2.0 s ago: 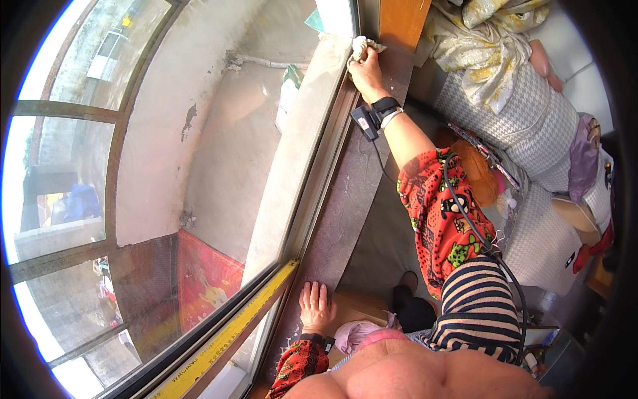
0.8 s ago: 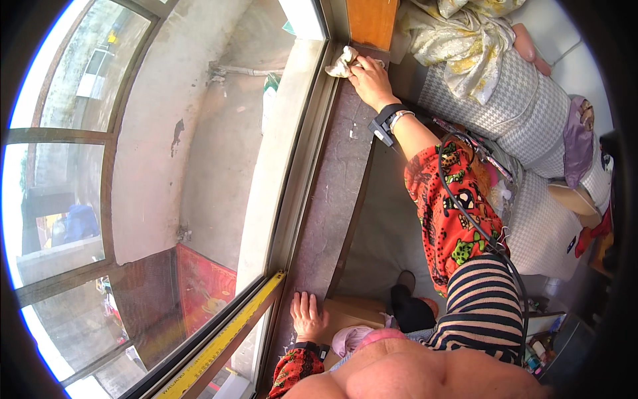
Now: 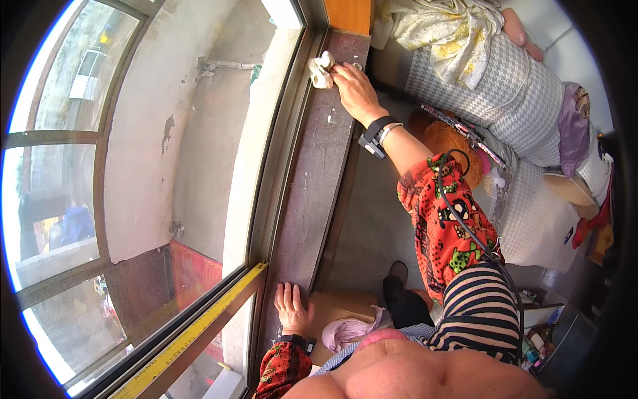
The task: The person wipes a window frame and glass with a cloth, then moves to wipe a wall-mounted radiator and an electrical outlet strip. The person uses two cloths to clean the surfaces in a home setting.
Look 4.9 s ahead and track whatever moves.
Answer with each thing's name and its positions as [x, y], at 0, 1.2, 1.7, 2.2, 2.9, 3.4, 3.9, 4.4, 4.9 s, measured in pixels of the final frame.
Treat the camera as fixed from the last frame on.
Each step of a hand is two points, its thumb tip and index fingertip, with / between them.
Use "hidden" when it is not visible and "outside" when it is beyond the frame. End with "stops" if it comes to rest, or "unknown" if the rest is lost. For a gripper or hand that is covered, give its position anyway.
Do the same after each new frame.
off-white crumpled wipe: [321, 70] [284, 218] [309, 116] [265, 301] [260, 352] [257, 325] [262, 350] [255, 342] [260, 324]
left hand: [309, 301]/[295, 286] [289, 331]/[271, 328] unknown
right hand: [341, 81]/[333, 74] [305, 231]/[297, 225] [334, 119]/[324, 112] [285, 308]/[276, 305] [270, 352]/[261, 348] [269, 332]/[261, 327] [269, 346]/[261, 345] [264, 345]/[259, 338] [269, 327]/[269, 323]

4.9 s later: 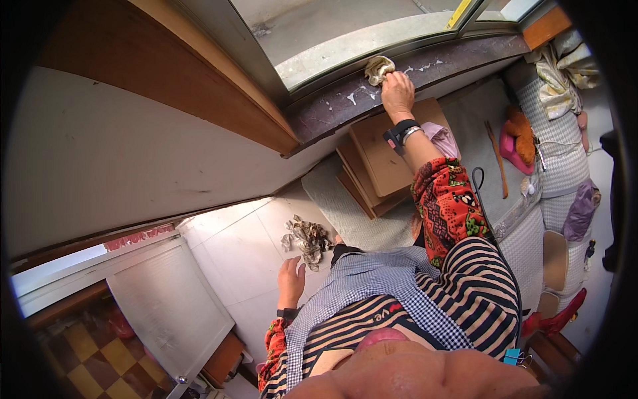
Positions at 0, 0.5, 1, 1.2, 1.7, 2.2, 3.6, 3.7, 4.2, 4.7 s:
off-white crumpled wipe: [379, 70] [350, 81] [366, 77] [296, 125] [296, 131] [335, 103] [453, 51] [445, 59] [445, 53] [446, 53]
left hand: [304, 266]/[300, 257] [305, 264]/[302, 256] [313, 261]/[311, 252] [324, 258]/[323, 250] [325, 252]/[325, 244] [331, 199]/[329, 187] [393, 106]/[384, 93] [395, 104]/[384, 90] [396, 104]/[378, 90] [397, 103]/[377, 92]
right hand: [382, 79]/[385, 77] [361, 83]/[362, 80] [373, 90]/[376, 85] [315, 130]/[311, 123] [312, 141]/[307, 133] [351, 111]/[345, 106] [464, 61]/[466, 56] [453, 70]/[454, 63] [458, 61]/[458, 55] [459, 60]/[459, 55]

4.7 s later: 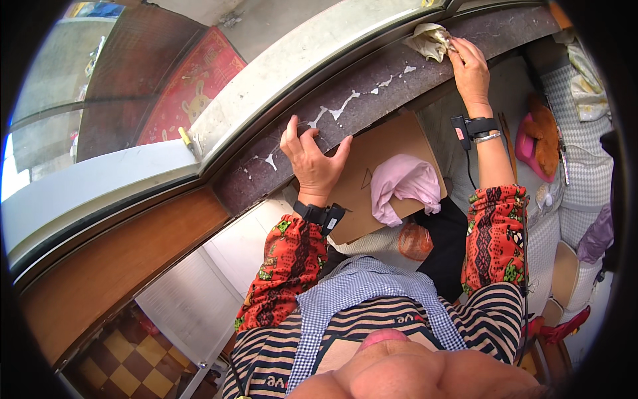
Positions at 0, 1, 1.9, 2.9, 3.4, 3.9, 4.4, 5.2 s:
off-white crumpled wipe: [430, 41] [428, 40] [461, 39] [523, 7] [528, 10] [544, 28] [537, 31] [501, 51]
left hand: [347, 139]/[316, 131] [352, 135]/[338, 116] [351, 131]/[342, 101] [322, 141]/[310, 110] [314, 142]/[304, 113] [309, 149]/[302, 117] [309, 150]/[299, 120] [338, 137]/[331, 106]
right hand: [451, 51]/[452, 41] [449, 50]/[450, 41] [478, 52]/[480, 44] [532, 17]/[533, 15] [537, 22]/[538, 21] [541, 33]/[543, 30] [532, 37]/[537, 34] [498, 57]/[501, 52]

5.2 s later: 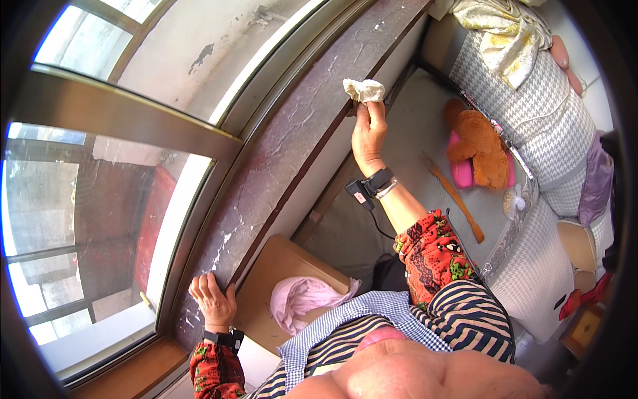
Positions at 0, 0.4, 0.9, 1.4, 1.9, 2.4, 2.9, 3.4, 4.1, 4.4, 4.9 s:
off-white crumpled wipe: [363, 91] [298, 179] [245, 254] [203, 336] [195, 360] outside outside outside outside outside outside
pink cloth: [302, 298] [302, 298] [302, 298] [302, 298] [304, 293] [176, 372] [93, 368] hidden hidden [137, 347] [156, 221]
left hand: [231, 286]/[210, 272] [240, 274]/[219, 261] [238, 327]/[218, 318] [221, 355]/[204, 341] [204, 371]/[192, 364] outside outside outside outside outside outside
right hand: [362, 103]/[363, 91] [295, 196]/[298, 179] [244, 269]/[248, 253] [216, 345]/[211, 336] [287, 286]/[292, 271] [188, 356]/[181, 339] [101, 349]/[95, 352] [74, 360]/[70, 363] [59, 332]/[54, 335] [136, 313]/[134, 314] [162, 179]/[163, 174]

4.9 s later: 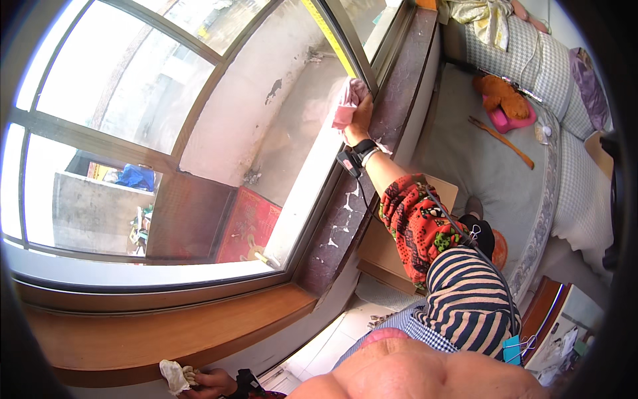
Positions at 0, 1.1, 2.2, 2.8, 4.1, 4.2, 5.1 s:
off-white crumpled wipe: [176, 377] [174, 367] [197, 337] [208, 349] [217, 319] [218, 322] [184, 355]
pink cloth: [348, 101] [335, 49] [318, 55] outside hidden hidden [315, 223]
left hand: [190, 370]/[171, 384] [190, 372]/[178, 379] [209, 351]/[194, 353] [213, 357]/[204, 350] [226, 338]/[213, 338] [225, 340]/[212, 340] [198, 361]/[181, 366]
right hand: [344, 90]/[341, 91] [335, 56]/[340, 50] [315, 35]/[316, 34] outside [33, 223]/[25, 238] unknown

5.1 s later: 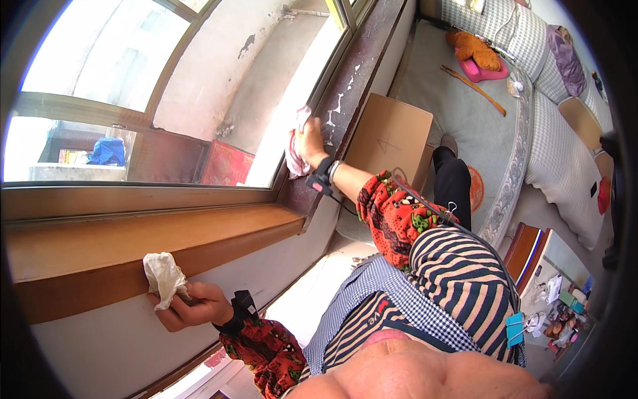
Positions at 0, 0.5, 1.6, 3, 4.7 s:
off-white crumpled wipe: [164, 277] [166, 253] [154, 262] [408, 280] [494, 302]
pink cloth: [298, 143] [348, 220] [367, 252] [462, 301] [467, 355]
left hand: [181, 285]/[161, 292] [180, 271]/[163, 273] [174, 274]/[154, 275] [405, 282]/[408, 279] [494, 301]/[493, 302]
right hand: [296, 130]/[298, 122] [343, 219]/[338, 209] [366, 255]/[362, 252] [466, 297]/[463, 294] [475, 358]/[473, 352]

